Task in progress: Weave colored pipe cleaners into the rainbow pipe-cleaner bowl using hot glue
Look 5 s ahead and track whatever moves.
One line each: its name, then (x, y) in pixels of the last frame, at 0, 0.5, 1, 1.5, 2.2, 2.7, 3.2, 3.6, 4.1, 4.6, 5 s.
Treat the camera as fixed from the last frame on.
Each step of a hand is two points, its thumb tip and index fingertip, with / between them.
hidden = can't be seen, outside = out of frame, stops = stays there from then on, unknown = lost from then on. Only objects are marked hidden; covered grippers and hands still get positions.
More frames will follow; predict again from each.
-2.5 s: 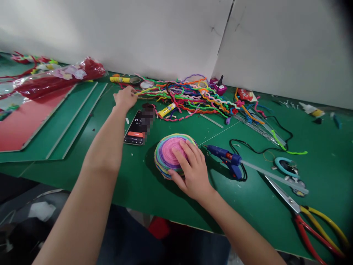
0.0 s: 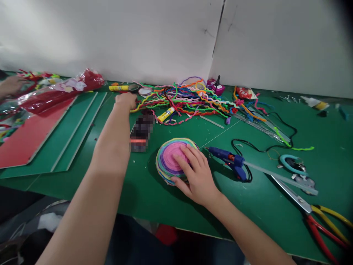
magenta pipe cleaner: hidden (139, 85) (153, 101) (163, 142) (161, 164) (208, 206) (224, 192) (214, 177) (223, 183) (233, 179) (226, 190)
left hand: (139, 103)/(136, 98) (119, 86)/(122, 82) (154, 112)/(167, 125) (168, 142)/(183, 141) (105, 114)/(126, 118) (180, 194)/(189, 189) (167, 186)/(171, 186) (166, 179)/(167, 179) (162, 181)/(153, 191) (166, 176)/(163, 184) (160, 174)/(156, 191)
right hand: (173, 179)/(173, 156) (172, 180)/(173, 156) (177, 180)/(178, 158) (174, 178)/(178, 170) (190, 183)/(199, 192) (185, 196)/(194, 191) (189, 176)/(204, 190) (192, 170)/(195, 179) (187, 171)/(193, 179) (194, 166)/(198, 173) (197, 168)/(197, 174)

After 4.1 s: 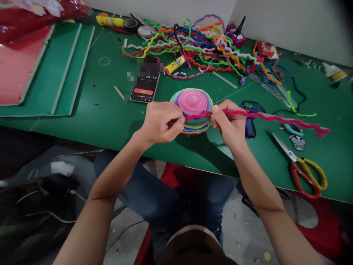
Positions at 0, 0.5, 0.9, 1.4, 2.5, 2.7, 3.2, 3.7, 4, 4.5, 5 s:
magenta pipe cleaner: (251, 115) (262, 112) (256, 118) (249, 140) (268, 115) (269, 115) (255, 119) (267, 114) (270, 114) (267, 103) (223, 99)
left hand: (184, 118)/(173, 129) (187, 115)/(181, 126) (187, 105)/(179, 126) (188, 107)/(164, 147) (192, 113)/(192, 111) (194, 120)/(187, 127) (216, 159)/(198, 166) (197, 127)/(188, 127) (193, 127)/(186, 132) (197, 129)/(187, 141) (186, 123)/(176, 133)
right hand: (214, 105)/(213, 119) (222, 100)/(219, 115) (226, 101)/(219, 114) (223, 129)/(226, 130) (232, 103)/(228, 119) (229, 104)/(225, 119) (240, 117)/(234, 128) (235, 101)/(230, 117) (234, 100)/(229, 116) (241, 101)/(228, 117) (230, 93)/(225, 121)

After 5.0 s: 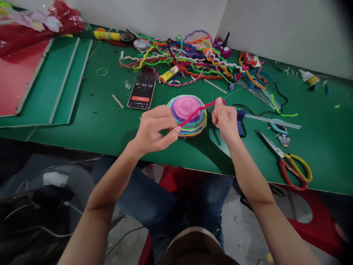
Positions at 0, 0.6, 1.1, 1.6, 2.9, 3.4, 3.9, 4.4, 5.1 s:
magenta pipe cleaner: (212, 104) (212, 109) (236, 106) (235, 106) (226, 114) (209, 125) (211, 128) (213, 129) (198, 134)
left hand: (181, 126)/(173, 136) (173, 137)/(168, 139) (180, 130)/(176, 124) (189, 125)/(182, 128) (198, 147)/(195, 150) (199, 137)/(197, 142) (206, 140)/(199, 148) (205, 141)/(199, 152) (201, 134)/(199, 140)
right hand: (218, 99)/(216, 123) (219, 99)/(212, 122) (214, 103)/(211, 125) (208, 108)/(206, 129) (229, 104)/(219, 127) (218, 107)/(209, 128) (221, 105)/(205, 121) (225, 102)/(201, 118) (214, 114)/(193, 121)

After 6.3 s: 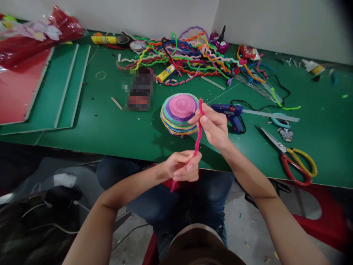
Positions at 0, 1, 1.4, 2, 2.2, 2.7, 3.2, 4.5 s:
magenta pipe cleaner: (196, 149) (171, 157) (175, 162) (180, 164) (201, 135) (223, 123) (224, 129) (222, 109)
left hand: (194, 157)/(188, 171) (184, 137)/(182, 146) (192, 142)/(191, 151) (190, 138)/(193, 151) (202, 154)/(204, 165) (213, 179)/(217, 189) (214, 191)/(221, 199) (181, 132)/(172, 115)
right hand: (202, 118)/(187, 125) (191, 114)/(191, 126) (195, 112)/(194, 125) (197, 98)/(194, 110) (237, 61)/(213, 78) (262, 29)/(238, 65) (256, 26)/(239, 57) (231, 134)/(231, 141)

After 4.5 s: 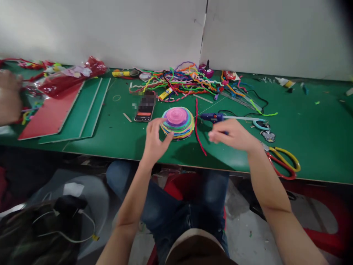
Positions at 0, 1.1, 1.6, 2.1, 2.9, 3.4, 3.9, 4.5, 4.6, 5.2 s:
rainbow pipe-cleaner bowl: (178, 123) (167, 117) (165, 120) (172, 126) (173, 120) stops
blue hot glue gun: (214, 119) (219, 114) (229, 108) (221, 116) (206, 135) (203, 138) (202, 138) (201, 137) (201, 137) (203, 134)
left hand: (174, 133)/(168, 121) (177, 130)/(158, 106) (171, 126)/(157, 106) (164, 131)/(162, 111) (175, 133)/(173, 130) (177, 135)/(174, 133) stops
right hand: (207, 130)/(211, 137) (212, 118)/(215, 121) (216, 113)/(219, 114) (208, 119)/(209, 122) (197, 137)/(203, 140) (198, 141)/(203, 143) (199, 142)/(203, 144) (200, 142)/(202, 144) (200, 141)/(204, 144) (203, 139)/(208, 142)

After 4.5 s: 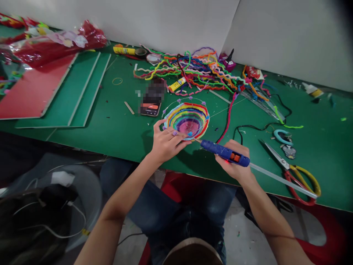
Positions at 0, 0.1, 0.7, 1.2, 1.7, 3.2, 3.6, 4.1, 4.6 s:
rainbow pipe-cleaner bowl: (186, 121) (186, 120) (186, 120) (186, 121) (186, 121) (181, 122) (179, 121) stops
blue hot glue gun: (226, 153) (226, 153) (232, 150) (235, 148) (237, 143) (253, 120) stops
left hand: (190, 141)/(187, 138) (190, 141)/(187, 138) (189, 140)/(186, 139) (189, 140)/(185, 139) (188, 138)/(184, 140) (184, 136)/(180, 135) (183, 135)/(180, 134) (183, 136)/(180, 134) (182, 131)/(180, 130)
right hand: (218, 153)/(222, 157) (219, 153)/(223, 157) (223, 151)/(229, 156) (227, 148)/(234, 154) (228, 145)/(238, 153) (242, 120)/(246, 120) (255, 123)/(268, 122) (230, 102)/(235, 101) (229, 93)/(229, 86)

